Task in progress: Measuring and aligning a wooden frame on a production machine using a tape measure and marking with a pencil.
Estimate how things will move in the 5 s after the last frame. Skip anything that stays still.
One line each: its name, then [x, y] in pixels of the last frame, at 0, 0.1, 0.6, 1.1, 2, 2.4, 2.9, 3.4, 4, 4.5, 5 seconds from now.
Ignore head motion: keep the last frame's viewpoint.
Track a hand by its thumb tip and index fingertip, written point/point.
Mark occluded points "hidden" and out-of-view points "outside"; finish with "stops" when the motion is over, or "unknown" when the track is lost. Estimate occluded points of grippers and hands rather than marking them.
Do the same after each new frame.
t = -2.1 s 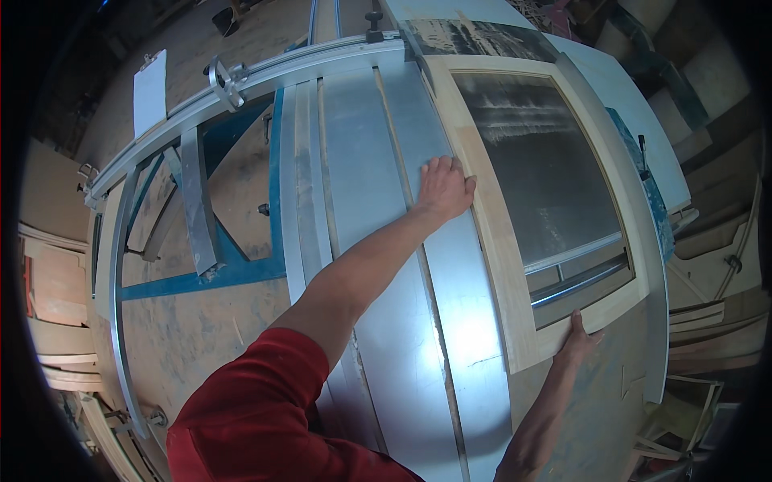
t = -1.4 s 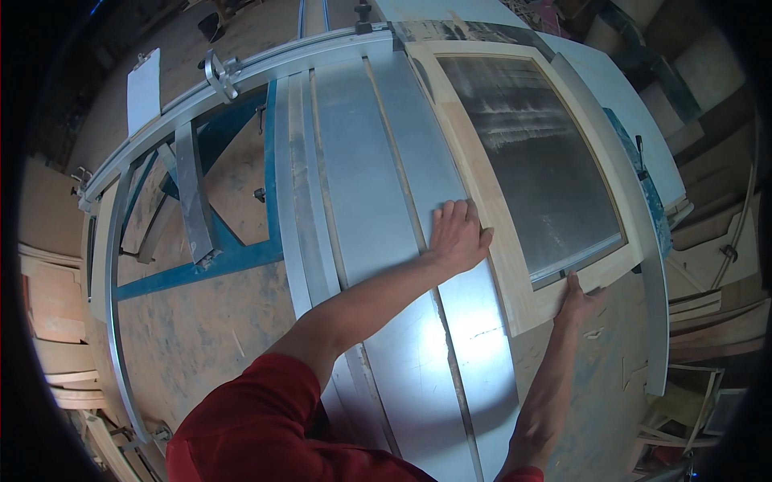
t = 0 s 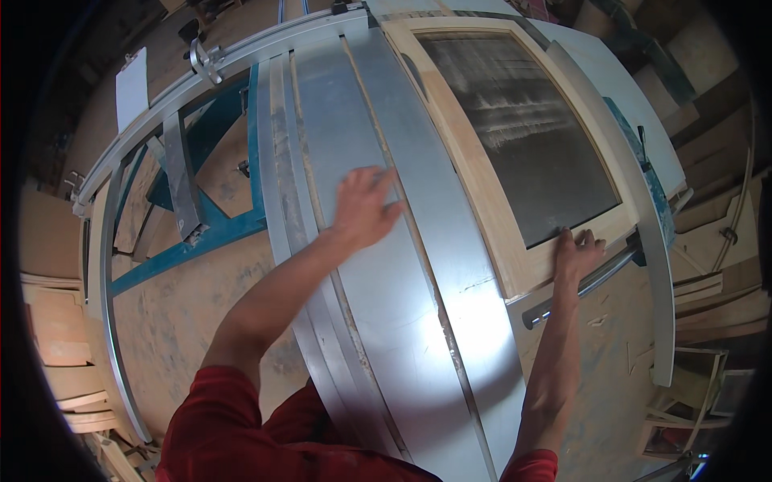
rectangular wooden frame: [514, 122] [514, 122] [521, 129] [520, 133] [513, 135] [517, 126] [522, 143] [512, 133] [502, 115] [482, 103] [482, 100]
aluminium sliding saw table: [384, 235] [384, 235] [387, 252] [390, 240] [400, 246] [397, 224] [396, 224] [394, 224] [388, 193] [369, 168] [367, 159]
left hand: [394, 206]/[387, 172] [328, 217]/[312, 187] [293, 230]/[263, 206] [294, 203]/[266, 182] [281, 207]/[257, 189] [289, 189]/[264, 174] unknown
right hand: [563, 232]/[585, 232] [564, 233]/[585, 232] [570, 238]/[591, 236] [568, 242]/[588, 242] [565, 238]/[580, 238] [561, 224]/[580, 222] [566, 232]/[585, 230] [559, 218]/[579, 216] [545, 187]/[566, 186] [523, 165]/[544, 165] [521, 158]/[543, 158]

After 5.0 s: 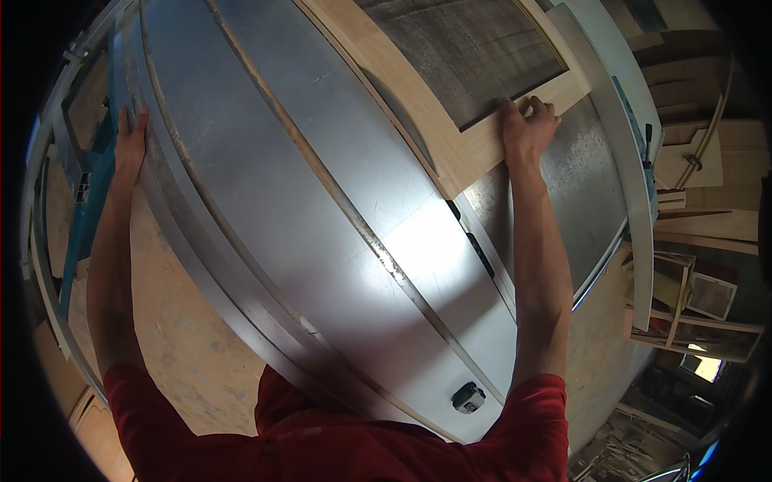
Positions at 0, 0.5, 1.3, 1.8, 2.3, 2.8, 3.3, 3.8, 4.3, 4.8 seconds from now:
rectangular wooden frame: [446, 24] [433, 28] outside outside outside hidden hidden hidden hidden hidden
aluminium sliding saw table: [294, 133] [280, 133] [232, 32] [209, 33] outside outside [108, 52] [58, 133] [58, 133] [141, 268]
left hand: [144, 109]/[124, 110] [137, 114]/[118, 116] [114, 99]/[101, 98] [112, 94]/[100, 95] [104, 81]/[94, 77] [76, 75]/[74, 74] unknown
right hand: [507, 102]/[530, 100] [507, 110]/[528, 107] [518, 64]/[537, 59] [479, 13]/[493, 9] outside outside [92, 57]/[121, 23] [45, 254]/[49, 190] [98, 339]/[86, 286] [136, 401]/[117, 365]

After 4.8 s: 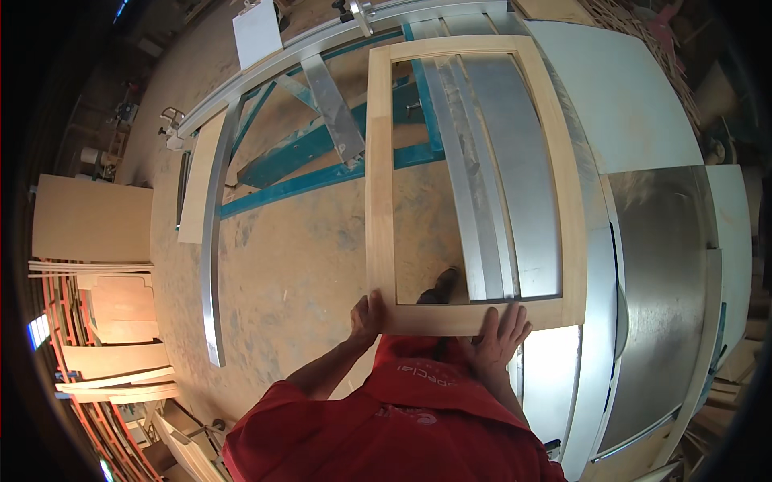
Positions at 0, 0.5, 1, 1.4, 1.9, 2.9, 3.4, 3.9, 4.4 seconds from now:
rectangular wooden frame: [475, 175] [503, 270] [476, 316] [413, 363] [426, 455] outside outside outside outside
green and grey tape measure: [552, 448] [552, 448] [552, 448] [552, 448] [528, 475] outside outside outside [373, 458]
aluminium sliding saw table: [537, 277] [548, 377] [527, 419] [461, 477] outside stops
left hand: [374, 291]/[376, 306] [375, 340]/[386, 345] [381, 359]/[389, 352] [351, 381]/[353, 366] [372, 462]/[371, 449] outside outside outside outside
right hand: [462, 330]/[492, 309] [470, 379]/[494, 358] [463, 386]/[485, 367] [428, 418]/[448, 405] outside outside outside outside outside

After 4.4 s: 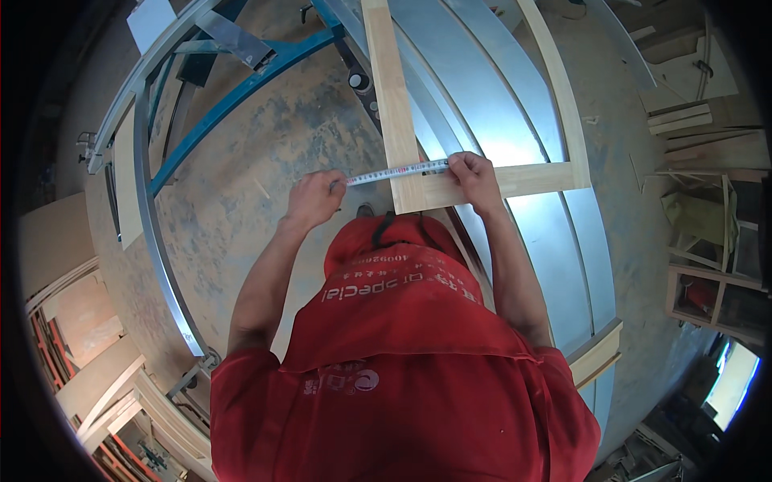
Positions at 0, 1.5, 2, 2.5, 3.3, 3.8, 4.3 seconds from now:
green and grey tape measure: [332, 187] hidden [308, 189] [305, 191] [308, 192] [311, 196] [317, 188]
right hand: [447, 163]/[444, 165] [423, 169]/[423, 159] [426, 169]/[425, 159] [439, 166]/[439, 156] [434, 172]/[430, 162] [435, 169]/[433, 160] [438, 203]/[436, 193]

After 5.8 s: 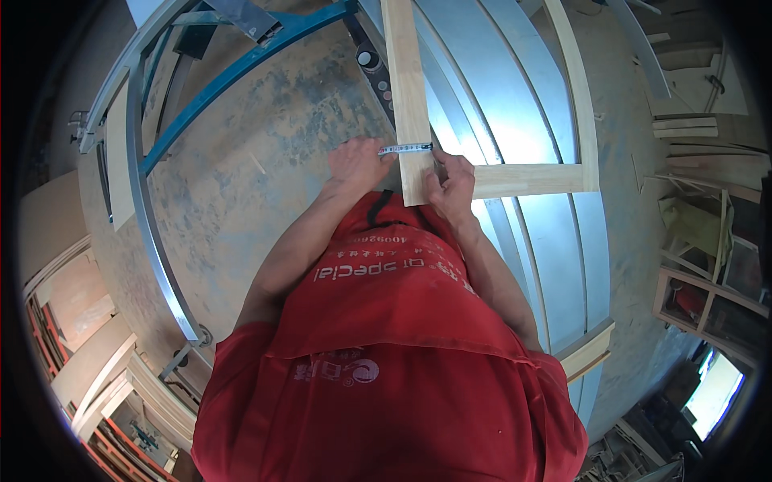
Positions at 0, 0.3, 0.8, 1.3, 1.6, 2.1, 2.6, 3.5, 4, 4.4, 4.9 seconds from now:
rectangular wooden frame: [498, 63] [503, 72] [503, 72] [503, 72] [503, 72] [503, 72] [503, 72] [503, 72] [503, 72] [528, 67] [516, 58]
green and grey tape measure: [372, 154] [384, 159] [364, 158] [377, 157] [383, 159] [386, 159] [405, 169] [401, 168] [390, 165] [398, 141] [386, 134]
left hand: [392, 157]/[381, 151] [406, 161]/[392, 156] [387, 161]/[373, 157] [396, 161]/[381, 158] [403, 163]/[388, 159] [406, 163]/[391, 160] [423, 173]/[408, 169] [423, 171]/[404, 170] [412, 166]/[393, 165] [415, 148]/[394, 149] [403, 133]/[391, 132]
right hand: [431, 173]/[437, 155] [442, 179]/[447, 159] [422, 177]/[428, 157] [429, 172]/[440, 154] [430, 163]/[446, 148] [425, 161]/[445, 146] [438, 170]/[457, 158] [435, 169]/[453, 157] [424, 166]/[443, 154] [502, 161]/[521, 150] [578, 158]/[595, 158]

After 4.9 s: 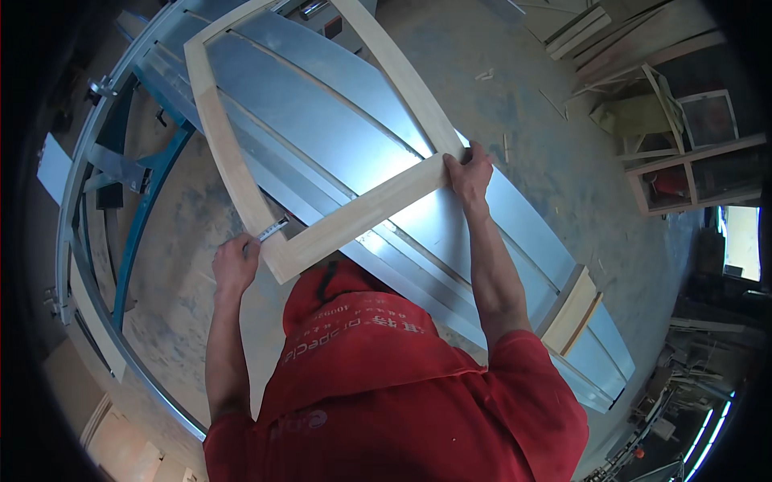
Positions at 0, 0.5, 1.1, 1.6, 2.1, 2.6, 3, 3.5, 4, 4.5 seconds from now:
rectangular wooden frame: [316, 111] [313, 96] [313, 102] [313, 102] [308, 93] [296, 100] [286, 109] [258, 120] [265, 138] [274, 141]
green and grey tape measure: [247, 248] [384, 166] [391, 166] [388, 166] [392, 170] [250, 261] [262, 303] [258, 313] [282, 331] [279, 333]
left hand: [258, 241]/[253, 242] [394, 163]/[386, 170] [402, 163]/[391, 168] [400, 163]/[388, 168] [406, 166]/[389, 170] [263, 249]/[251, 246] [259, 282]/[263, 284] [259, 292]/[262, 295] [284, 311]/[288, 312] [278, 315]/[276, 313]
right hand: [447, 157]/[469, 144] [426, 179]/[444, 161] [431, 177]/[437, 154] [429, 177]/[435, 157] [432, 180]/[438, 157] [426, 196]/[443, 170] [430, 196]/[450, 172] [411, 182]/[425, 164] [431, 191]/[445, 176] [422, 182]/[432, 168]

